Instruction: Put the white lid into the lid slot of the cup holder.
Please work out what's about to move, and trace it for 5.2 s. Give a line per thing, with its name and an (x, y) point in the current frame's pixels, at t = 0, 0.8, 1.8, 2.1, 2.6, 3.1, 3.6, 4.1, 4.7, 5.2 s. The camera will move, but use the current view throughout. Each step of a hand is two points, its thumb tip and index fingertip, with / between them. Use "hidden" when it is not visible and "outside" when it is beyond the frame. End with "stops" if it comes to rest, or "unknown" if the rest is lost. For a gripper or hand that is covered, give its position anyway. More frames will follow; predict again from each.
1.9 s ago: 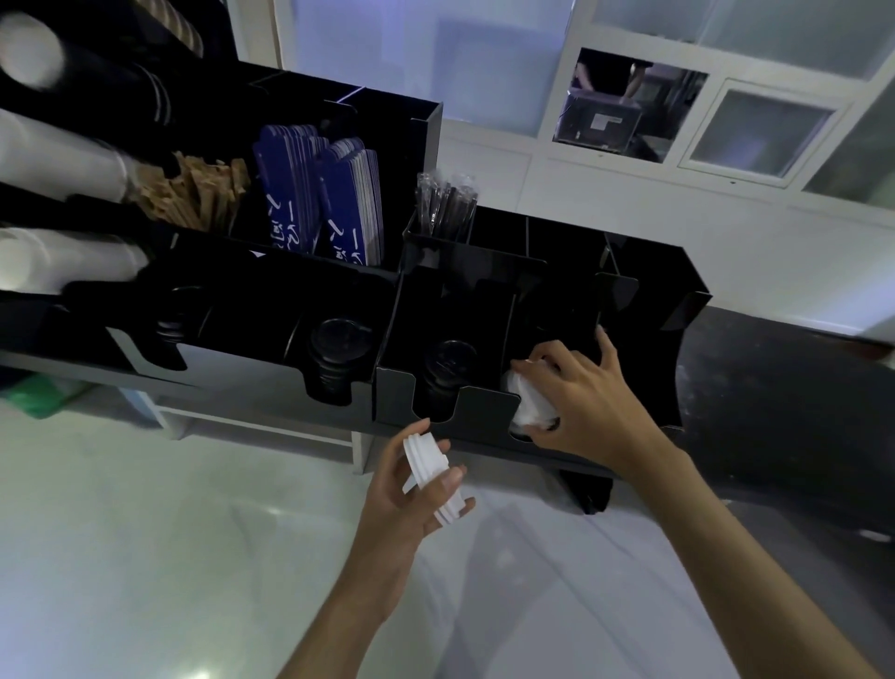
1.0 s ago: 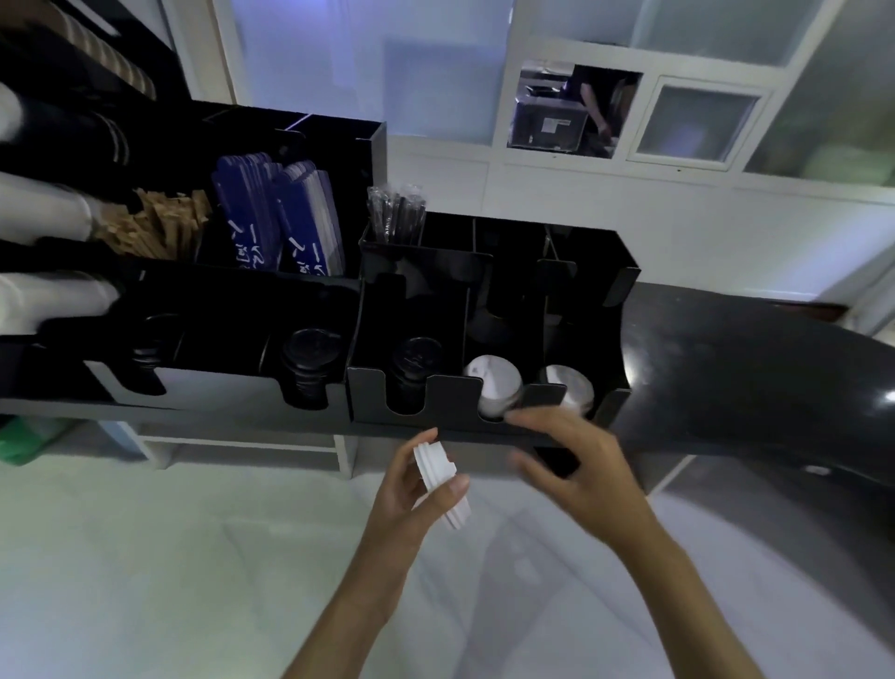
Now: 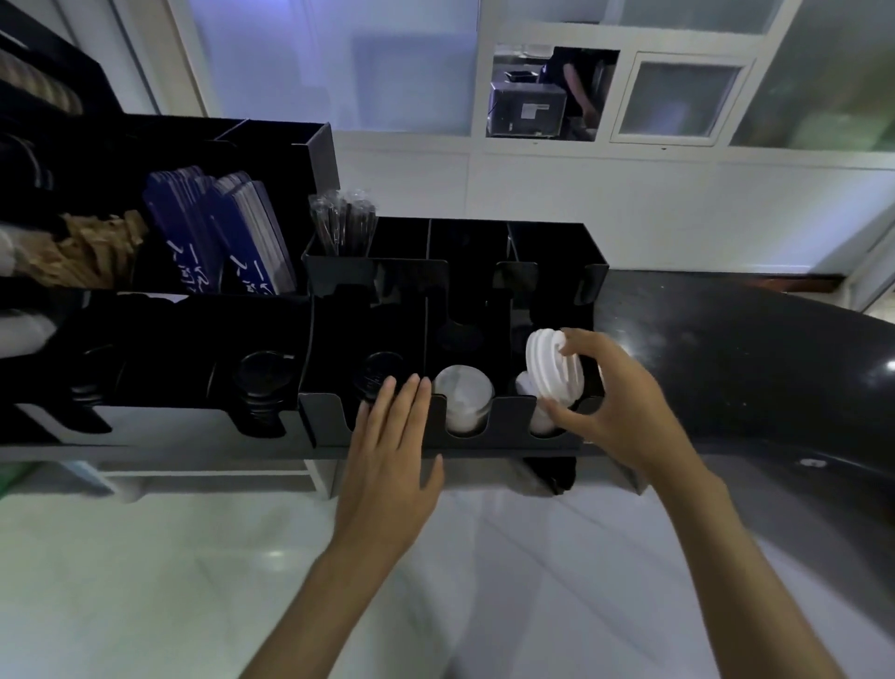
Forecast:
small stack of white lids: (554, 367) (543, 393) stops
small stack of white lids: hidden hidden outside outside outside outside outside (488, 595) (437, 535) (461, 387)
left hand: (440, 454)/(420, 380) (441, 458)/(417, 380) (447, 510)/(442, 432) (461, 647)/(472, 590) outside outside outside/(619, 622) (512, 612)/(469, 511) (470, 566)/(437, 464) (430, 456)/(405, 373)
right hand: (543, 408)/(562, 355) (549, 428)/(539, 387) (577, 462)/(571, 409) (629, 619)/(628, 566) outside outside outside/(618, 619) (487, 592)/(498, 509) (439, 547)/(454, 463) (452, 420)/(487, 354)

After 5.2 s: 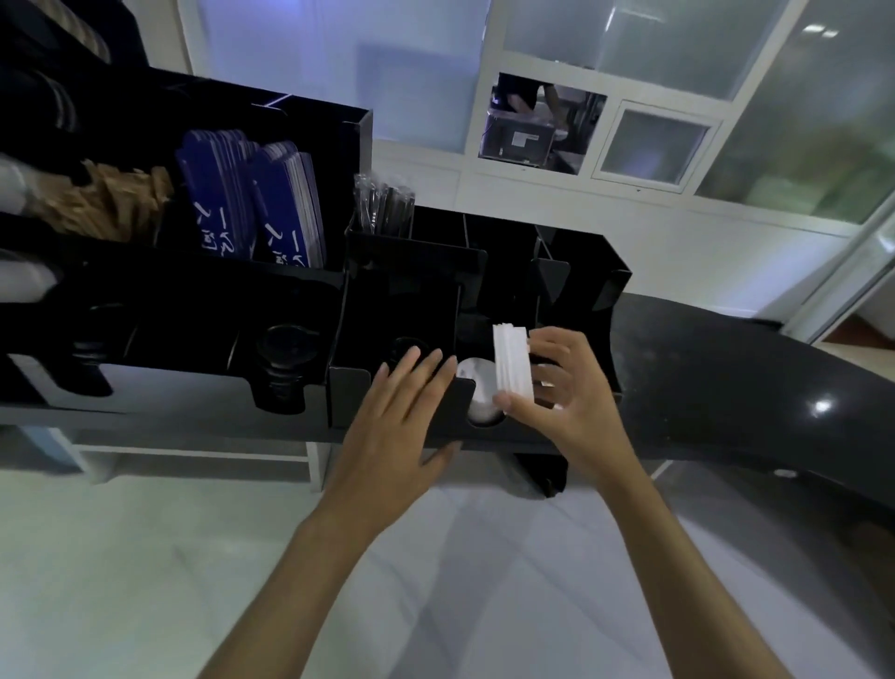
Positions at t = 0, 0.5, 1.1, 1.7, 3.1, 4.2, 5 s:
small stack of white lids: (513, 365) (490, 363) (482, 386) (486, 377) stops
stack of white lids: hidden hidden hidden hidden outside (648, 634) (485, 492)
left hand: (460, 439)/(445, 354) (449, 432)/(439, 361) (454, 428)/(437, 361) (502, 516)/(513, 463) outside (669, 647)/(603, 546) (516, 499)/(461, 438)
right hand: (495, 400)/(529, 341) (485, 404)/(488, 349) (483, 413)/(468, 374) (585, 498)/(579, 451) outside (663, 671)/(653, 551) (573, 400)/(601, 343)

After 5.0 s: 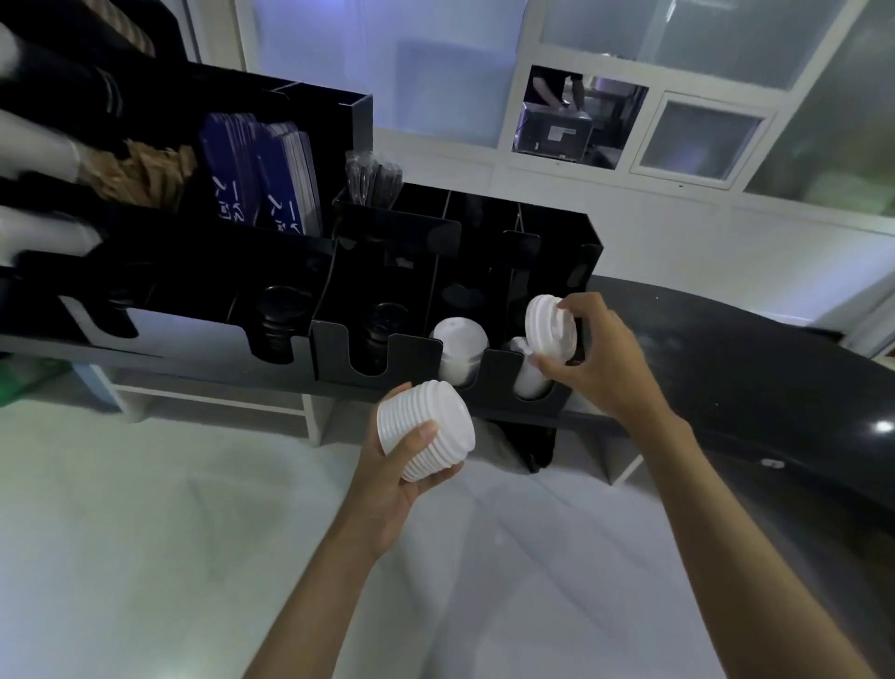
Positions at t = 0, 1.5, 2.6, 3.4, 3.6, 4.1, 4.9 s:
stack of white lids: (425, 428) (449, 429) (456, 423) (437, 425) stops
small stack of white lids: (550, 330) (530, 356) (530, 356) (530, 356) (530, 356) hidden hidden
small stack of white lids: hidden hidden hidden (511, 360) (543, 315) (530, 348) (529, 349)
left hand: (445, 432)/(422, 390) (466, 436)/(439, 385) (471, 436)/(448, 385) (463, 415)/(431, 376) (461, 420)/(432, 379) stops
right hand: (531, 363)/(561, 311) (480, 457)/(475, 381) (478, 447)/(481, 383) (498, 392)/(518, 329) (530, 344)/(543, 286) (532, 369)/(532, 339) (529, 372)/(537, 344)

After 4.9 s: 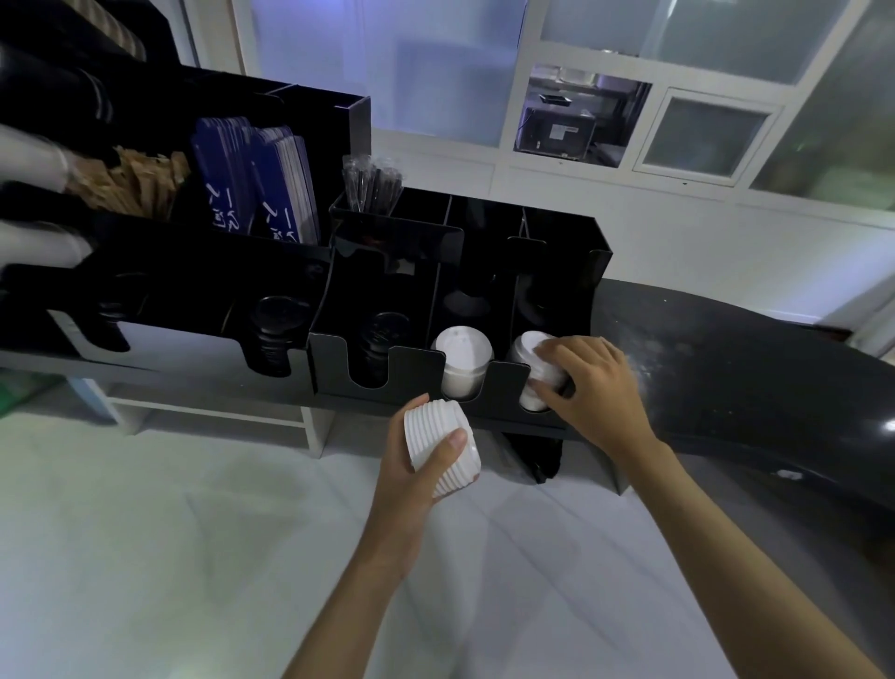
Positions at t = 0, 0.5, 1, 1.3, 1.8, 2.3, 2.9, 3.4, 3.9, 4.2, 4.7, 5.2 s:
stack of white lids: (442, 445) (441, 445) (459, 446) (474, 446) (422, 428) (398, 419) (405, 422) (441, 443) (498, 454) (495, 438) (490, 420) (451, 411)
small stack of white lids: hidden hidden hidden hidden (464, 400) (466, 334) (458, 350) (464, 345) stops
left hand: (466, 440)/(437, 398) (467, 439)/(434, 394) (495, 457)/(455, 391) (488, 467)/(465, 403) (440, 436)/(416, 386) (414, 426)/(391, 388) (418, 426)/(397, 389) (457, 453)/(432, 400) (511, 484)/(487, 416) (500, 465)/(479, 407) (497, 440)/(475, 390) (463, 418)/(442, 383)
right hand: (535, 383)/(544, 354) (536, 394)/(536, 364) (464, 488)/(470, 406) (478, 482)/(487, 404) (459, 434)/(466, 362) (461, 370)/(473, 330) (467, 379)/(469, 345) (464, 482)/(463, 419) (498, 496)/(510, 436) (500, 473)/(510, 420) (503, 457)/(507, 405) (531, 356)/(561, 317)

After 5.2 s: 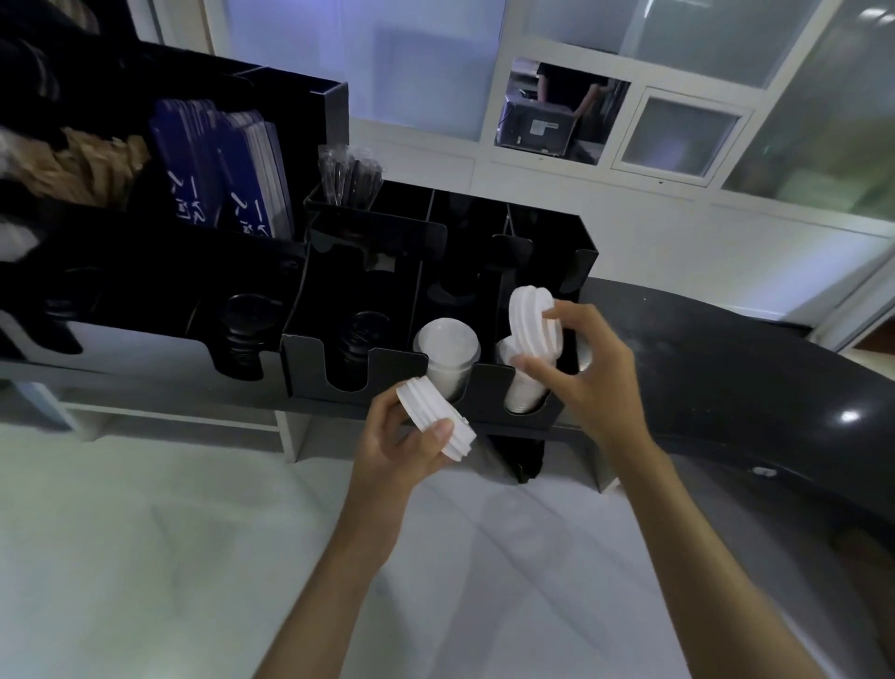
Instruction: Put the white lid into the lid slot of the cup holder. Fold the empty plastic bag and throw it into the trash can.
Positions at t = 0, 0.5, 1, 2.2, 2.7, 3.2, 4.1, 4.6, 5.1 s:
stack of white lids: (435, 417) (433, 422) (440, 425) (449, 337) (444, 345) (442, 344) hidden hidden hidden
small stack of white lids: (536, 325) (524, 354) (527, 356) (544, 359) (544, 359) (544, 359) (544, 359) hidden hidden
left hand: (447, 426)/(425, 388) (446, 433)/(423, 393) (456, 435)/(428, 393) (413, 408)/(397, 341) (415, 409)/(399, 346) (414, 413)/(399, 343) outside outside outside
right hand: (517, 359)/(547, 318) (523, 398)/(527, 355) (526, 382)/(535, 344) (439, 364)/(451, 329) (447, 377)/(451, 341) (447, 383)/(444, 339) outside outside outside

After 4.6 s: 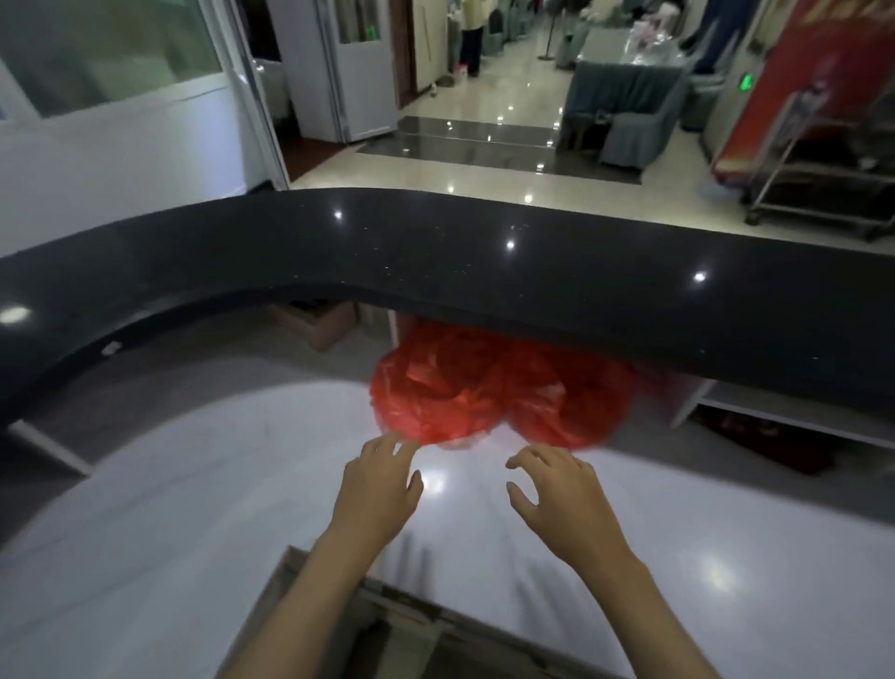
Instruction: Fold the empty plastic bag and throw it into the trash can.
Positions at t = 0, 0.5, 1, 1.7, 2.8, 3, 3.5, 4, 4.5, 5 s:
red plastic bag: (571, 396) (571, 396) (563, 399) (549, 433) (578, 465) (590, 470) (604, 497) (574, 479) (557, 486) (650, 485)
left hand: (412, 481)/(414, 451) (442, 411)/(441, 379) (476, 380)/(470, 368) (468, 420)/(474, 410) (554, 462)/(551, 461) (562, 460)/(565, 463) (610, 503)/(607, 499) (592, 461)/(596, 461) (575, 447)/(561, 464) (548, 466)/(526, 477)
right hand: (511, 488)/(510, 470) (529, 435)/(528, 392) (508, 416)/(499, 393) (557, 432)/(569, 394) (643, 481)/(646, 448) (626, 481)/(638, 481) (650, 497)/(646, 483) (657, 454)/(626, 468) (603, 492)/(591, 492) (772, 480)/(788, 476)

